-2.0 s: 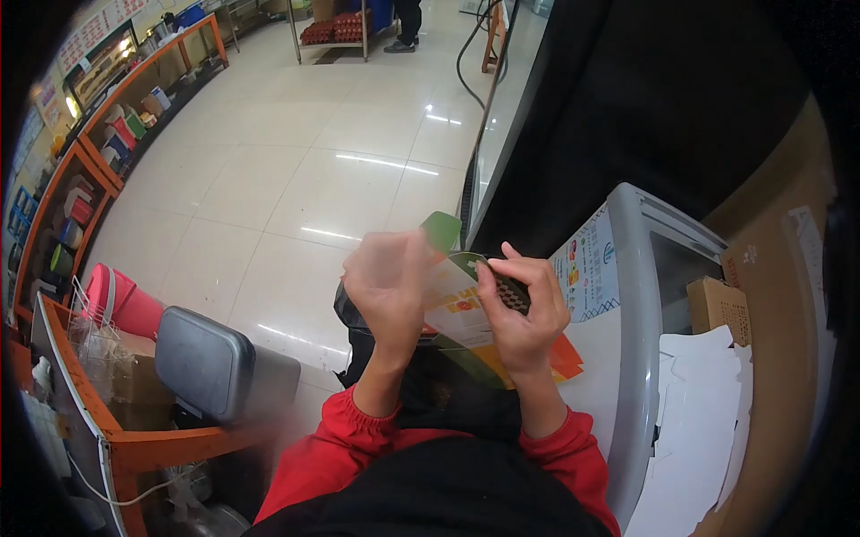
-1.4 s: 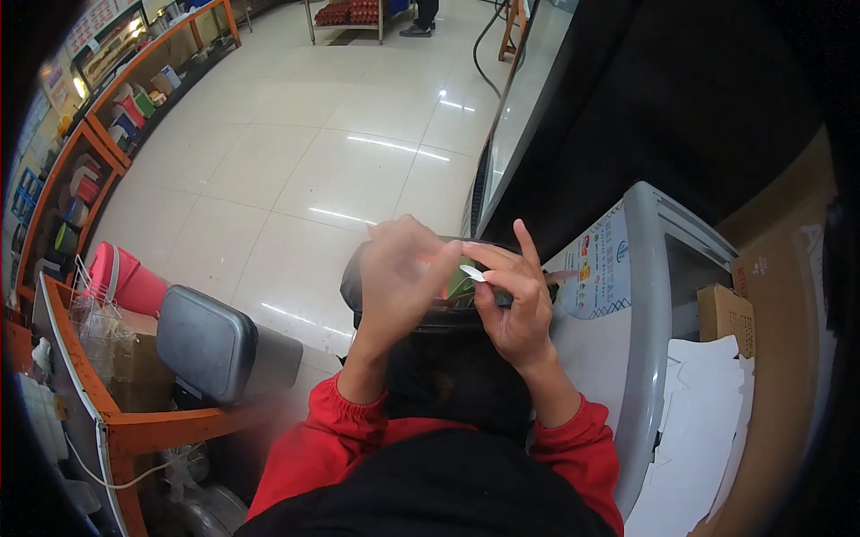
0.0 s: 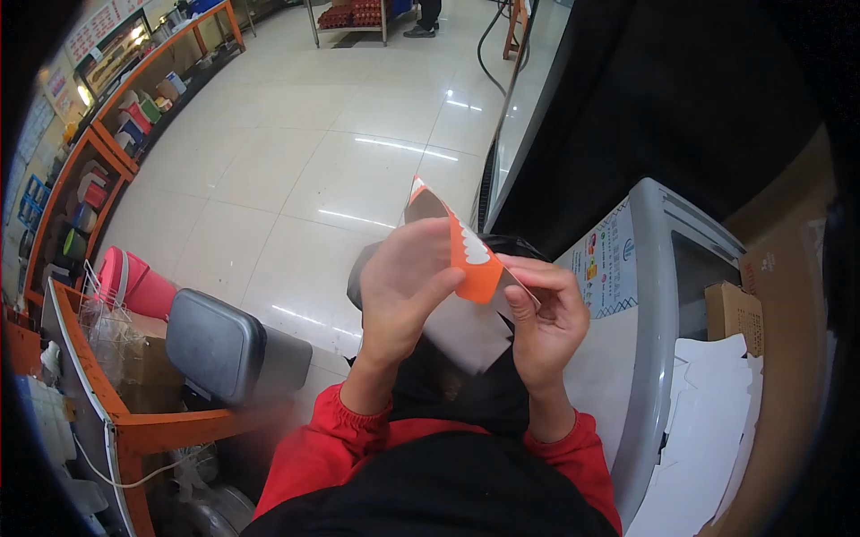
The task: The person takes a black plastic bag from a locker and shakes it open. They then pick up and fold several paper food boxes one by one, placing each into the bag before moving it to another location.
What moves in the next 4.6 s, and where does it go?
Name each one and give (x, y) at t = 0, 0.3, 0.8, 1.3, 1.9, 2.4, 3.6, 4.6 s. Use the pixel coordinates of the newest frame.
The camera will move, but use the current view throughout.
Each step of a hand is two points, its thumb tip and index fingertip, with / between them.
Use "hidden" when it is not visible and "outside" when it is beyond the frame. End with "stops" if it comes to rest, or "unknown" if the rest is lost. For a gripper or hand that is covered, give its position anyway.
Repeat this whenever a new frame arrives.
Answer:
colorful paper food box: (466, 282) (449, 296) (436, 288) (411, 275) (520, 285) (556, 329) (526, 278) (651, 272)
black plastic bag: (450, 275) (450, 275) (450, 275) (450, 275) (450, 275) (483, 253) (410, 214) (565, 247)
left hand: (457, 266)/(437, 221) (447, 254)/(405, 227) (470, 273)/(447, 253) (458, 277)/(438, 254) (371, 231)/(354, 215) (421, 206)/(416, 212) (318, 202)/(303, 187) (560, 202)/(568, 185)
right hand: (490, 299)/(513, 272) (504, 305)/(513, 292) (493, 266)/(502, 263) (464, 291)/(474, 258) (598, 260)/(601, 256) (576, 254)/(575, 256) (556, 206)/(558, 215) (666, 189)/(661, 196)

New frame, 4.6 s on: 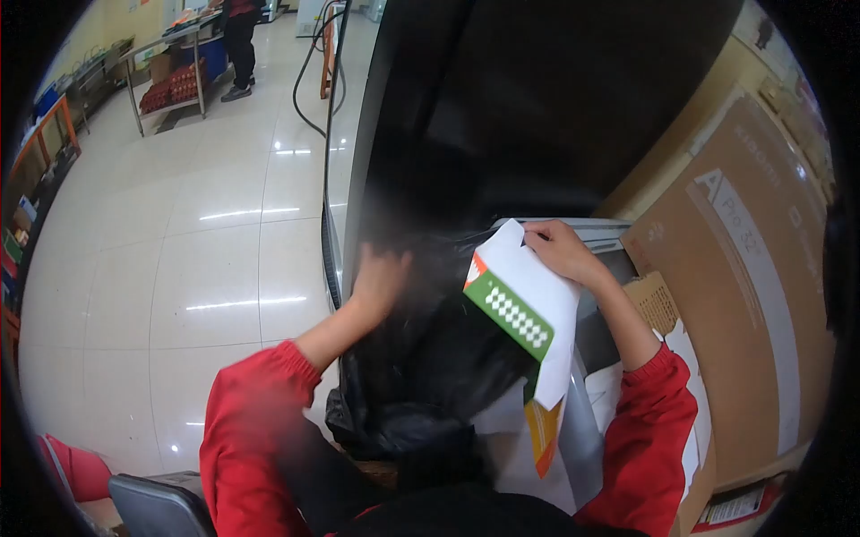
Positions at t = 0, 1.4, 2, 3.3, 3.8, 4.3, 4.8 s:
colorful paper food box: (535, 329) (568, 303) (627, 347) (330, 526) outside outside (366, 527)
black plastic bag: (430, 349) (442, 308) (469, 320) stops
left hand: (408, 286)/(411, 261) (357, 330)/(347, 297) (515, 397)/(510, 353) (213, 483)/(214, 450) outside/(249, 508) (334, 513)/(327, 523) (375, 513)/(371, 512)
right hand: (528, 234)/(523, 238) (567, 245)/(569, 226) (560, 290)/(569, 272) (251, 452)/(252, 430) (333, 523)/(326, 531) (369, 526)/(373, 522) (394, 506)/(402, 501)

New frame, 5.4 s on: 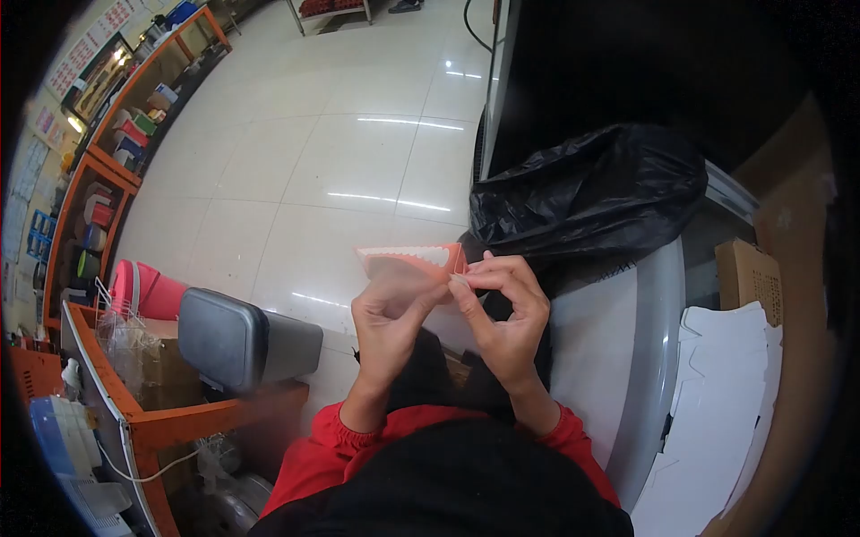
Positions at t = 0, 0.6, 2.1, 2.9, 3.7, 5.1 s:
colorful paper food box: (419, 279) (403, 242) (395, 290) (377, 283) (386, 243) (341, 282)
left hand: (437, 293)/(435, 286) (406, 279)/(404, 266) (404, 293)/(410, 298) (395, 292)/(389, 289) (364, 277)/(366, 252) (346, 323)/(325, 274)
right hand: (455, 287)/(463, 279) (415, 313)/(413, 275) (432, 301)/(433, 295) (420, 323)/(416, 291) (401, 321)/(413, 265) (429, 355)/(434, 341)

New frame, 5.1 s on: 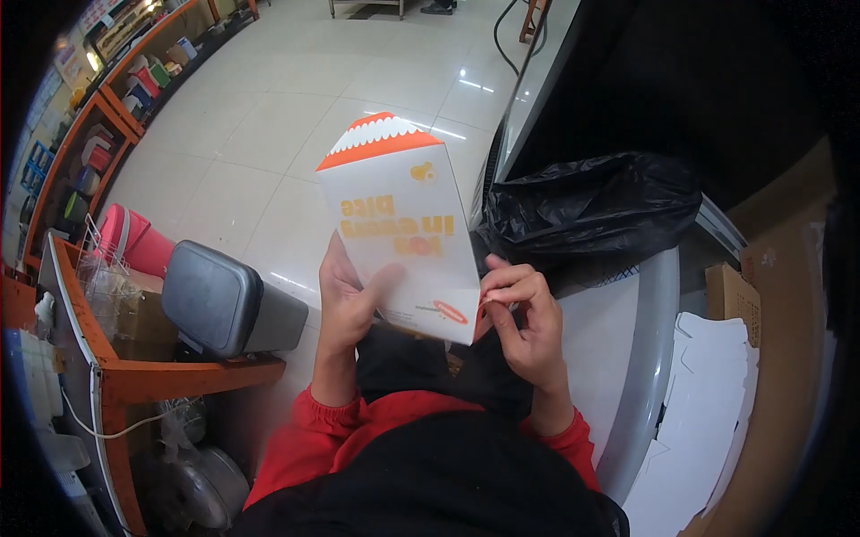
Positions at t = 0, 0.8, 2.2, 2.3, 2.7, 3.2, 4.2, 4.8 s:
colorful paper food box: (407, 228) (400, 197) (509, 243) (497, 262) (463, 271) (469, 250) (458, 230) (444, 299)
left hand: (401, 271)/(384, 221) (428, 250)/(427, 233) (399, 278)/(452, 273) (416, 285)/(430, 269) (430, 259)/(425, 263) (435, 277)/(442, 277) (418, 252)/(407, 242) (446, 283)/(449, 269)
right hand: (482, 309)/(493, 293) (467, 272)/(481, 258) (473, 279)/(483, 264) (488, 257)/(497, 251) (461, 292)/(460, 276) (463, 300)/(463, 286) (445, 293)/(457, 269) (468, 279)/(477, 268)

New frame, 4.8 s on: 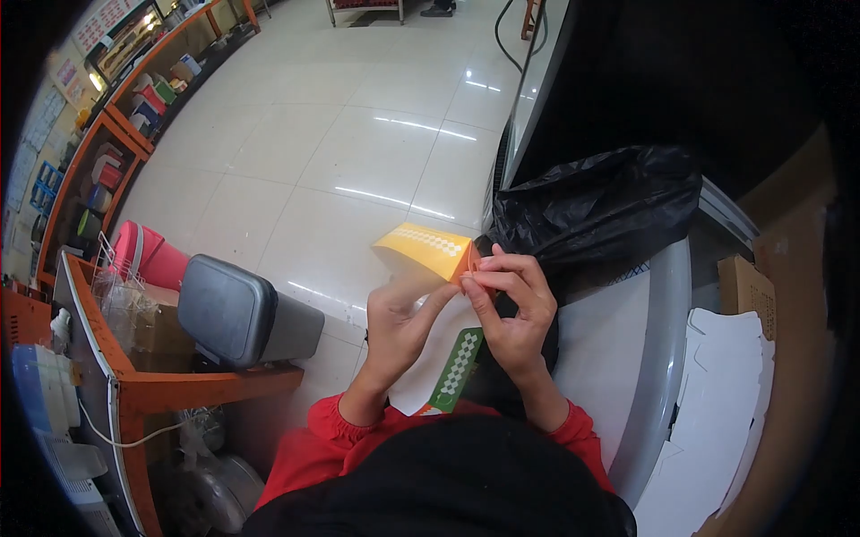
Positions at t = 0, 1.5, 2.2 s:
colorful paper food box: (437, 309) (575, 166) (588, 149)
black plastic bag: (595, 209) (586, 210) (565, 223)
left hand: (448, 290)/(451, 276) (496, 167)/(491, 149) (466, 155)/(442, 104)
right hand: (469, 285)/(476, 274) (609, 203)/(625, 180) (668, 141)/(684, 148)

